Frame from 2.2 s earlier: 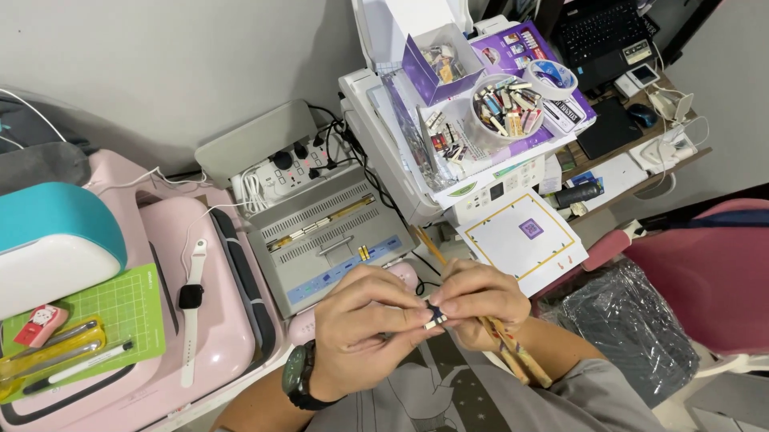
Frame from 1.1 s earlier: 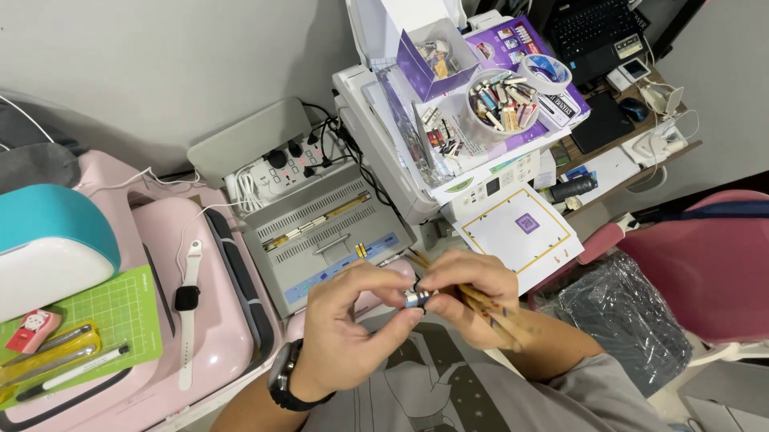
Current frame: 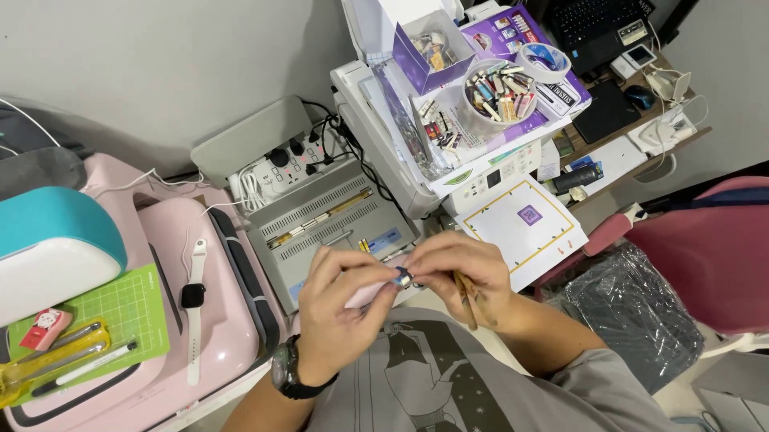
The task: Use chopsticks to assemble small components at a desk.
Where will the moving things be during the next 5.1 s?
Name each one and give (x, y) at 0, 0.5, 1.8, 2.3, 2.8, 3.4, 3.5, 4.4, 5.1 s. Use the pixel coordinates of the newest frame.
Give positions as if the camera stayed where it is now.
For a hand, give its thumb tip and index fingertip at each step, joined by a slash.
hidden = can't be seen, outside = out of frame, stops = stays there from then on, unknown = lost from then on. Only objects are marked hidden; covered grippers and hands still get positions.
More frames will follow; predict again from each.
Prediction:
pair of wooden chopsticks: (463, 288) hidden hidden hidden hidden (321, 201) stops
blue miniature book: (402, 277) (387, 262) hidden hidden hidden (364, 239) stops
left hand: (395, 277)/(396, 273) (379, 263)/(386, 270) (335, 246)/(335, 236) (341, 228)/(331, 210) (353, 235)/(350, 233) (339, 255)/(330, 240) (339, 258)/(328, 239) (336, 271)/(331, 238) (338, 262)/(334, 241)
right hand: (416, 276)/(412, 269) (396, 264)/(390, 249) (345, 195)/(339, 202) (330, 209)/(330, 211) (329, 230)/(332, 227) (314, 207)/(314, 204) (314, 207)/(312, 206) stops

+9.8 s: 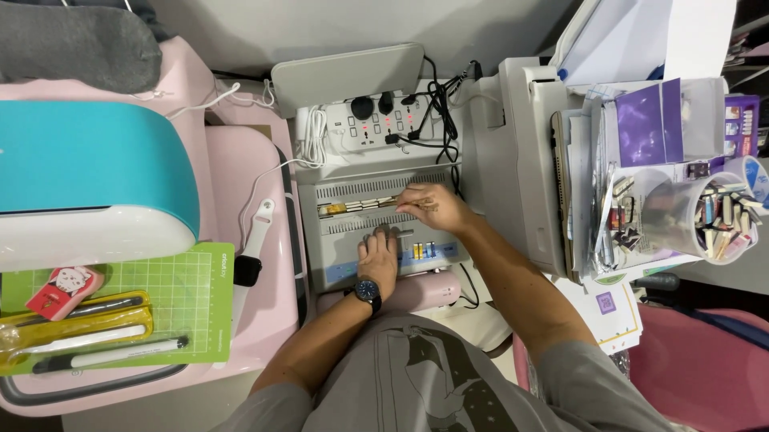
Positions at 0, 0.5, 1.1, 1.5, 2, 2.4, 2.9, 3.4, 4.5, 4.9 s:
pair of wooden chopsticks: (413, 203) (412, 202) (411, 201) (420, 203) (461, 257) (565, 328) outside outside outside outside
dark miniature book with white pages: hidden hidden hidden hidden hidden (409, 246) (505, 335) outside outside outside
left hand: (389, 255)/(392, 234) (389, 254)/(391, 236) (388, 255)/(392, 233) (406, 269)/(384, 227) (408, 239)/(400, 232) (414, 250)/(416, 243) (511, 344)/(505, 330) outside outside outside
right hand: (394, 208)/(398, 208) (393, 209)/(400, 209) (392, 207)/(401, 208) (405, 209)/(410, 212) (443, 259)/(440, 258) (546, 329)/(547, 317) outside/(634, 424) outside outside outside

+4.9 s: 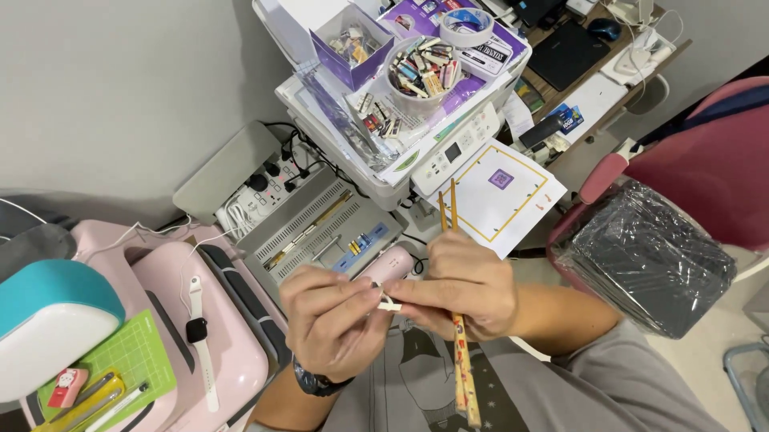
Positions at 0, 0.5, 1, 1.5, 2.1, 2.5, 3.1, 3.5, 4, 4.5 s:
pair of wooden chopsticks: (458, 312) (451, 309) (440, 302) (455, 241) (454, 252) (447, 258) (443, 260) (437, 254) (432, 266) (441, 253)
dark miniature book with white pages: (387, 300) (379, 297) (369, 288) (371, 270) (386, 274) (391, 290) (388, 290) (383, 282) (372, 268) (381, 268)
white rubber band: (387, 299) (377, 295) (368, 284) (370, 270) (384, 270) (389, 287) (386, 287) (381, 279) hidden hidden
left hand: (397, 291)/(374, 294) (387, 292)/(358, 296) (378, 288)/(350, 287) (368, 277)/(365, 263) (379, 274)/(366, 263) (384, 292)/(369, 273) (385, 289)/(376, 280) (376, 286)/(373, 276) (375, 270)/(358, 267) (377, 272)/(363, 264)
right hand: (401, 307)/(388, 283) (393, 307)/(383, 284) (387, 299)/(378, 282) (388, 273)/(383, 281) (401, 265)/(390, 260) (406, 281)/(393, 278) (400, 281)/(389, 280) (393, 274)/(384, 273) (391, 267)/(383, 258) (405, 266)/(401, 259)

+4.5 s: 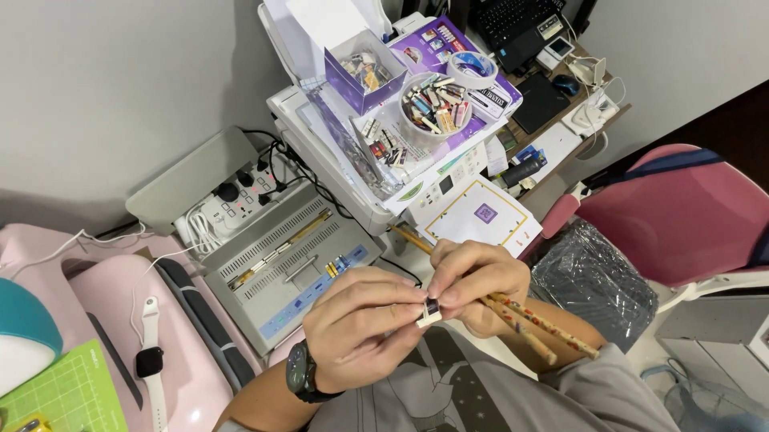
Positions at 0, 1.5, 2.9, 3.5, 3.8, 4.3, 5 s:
pair of wooden chopsticks: (490, 300) (519, 303) (502, 255) (491, 275) (512, 275) (496, 253) (483, 248)
dark miniature book with white pages: (429, 312) (451, 279) (439, 258) (423, 249) (439, 247) (443, 280) (411, 273)
left hand: (427, 318)/(417, 310) (456, 296)/(442, 282) (438, 263)/(433, 257) (421, 253)/(418, 249) (439, 250)/(433, 247) (443, 282)/(441, 274) (413, 277)/(405, 271)
right hand: (449, 310)/(447, 303) (455, 285)/(458, 274) (464, 252)/(458, 256) (450, 266)/(447, 259) (463, 260)/(461, 253) (454, 235)/(462, 234) (463, 241)/(446, 254)

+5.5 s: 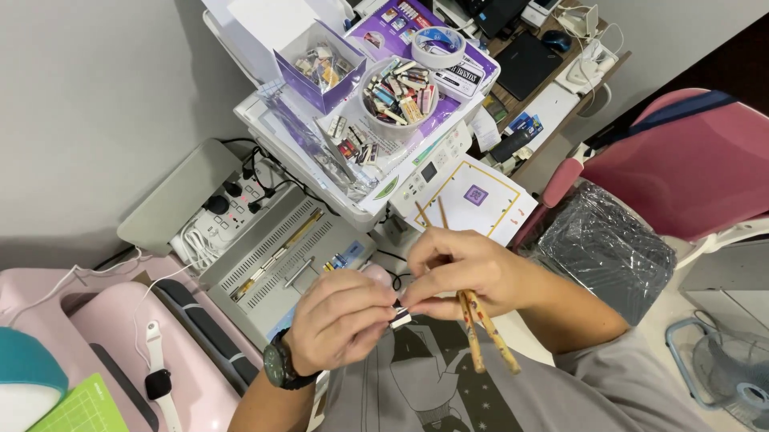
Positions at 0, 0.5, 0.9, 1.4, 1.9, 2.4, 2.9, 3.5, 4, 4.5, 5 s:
pair of wooden chopsticks: (465, 294) (453, 278) (444, 259) (443, 263) (429, 250) (427, 251) (410, 264) (390, 281) (389, 312) (389, 297) (403, 285)
dark miniature book with white pages: (399, 317) (390, 322) (386, 317) (370, 303) (361, 288) (350, 281) (316, 272) (332, 301) (334, 281) (311, 273) (350, 301)
white rubber band: (398, 305) (399, 309) (394, 301) (381, 294) (385, 269) (376, 268) (342, 278) (352, 271) (339, 296) (356, 267) (370, 275)
left hand: (383, 325)/(393, 307) (377, 325)/(385, 313) (373, 321)/(379, 310) (367, 305)/(366, 301) (354, 289)/(356, 287) (346, 286)/(346, 279) (313, 282)/(311, 268) (328, 307)/(331, 293) (325, 287)/(329, 277) (307, 281)/(309, 268) (342, 296)/(344, 296)
right hand: (419, 309)/(403, 302) (413, 306)/(401, 299) (405, 296)/(402, 289) (395, 280)/(383, 278) (403, 259)/(387, 275) (385, 276)/(363, 268) (355, 272)/(357, 287) (370, 279)/(342, 276) (353, 315)/(335, 309) (376, 228)/(385, 256) (392, 252)/(344, 274)

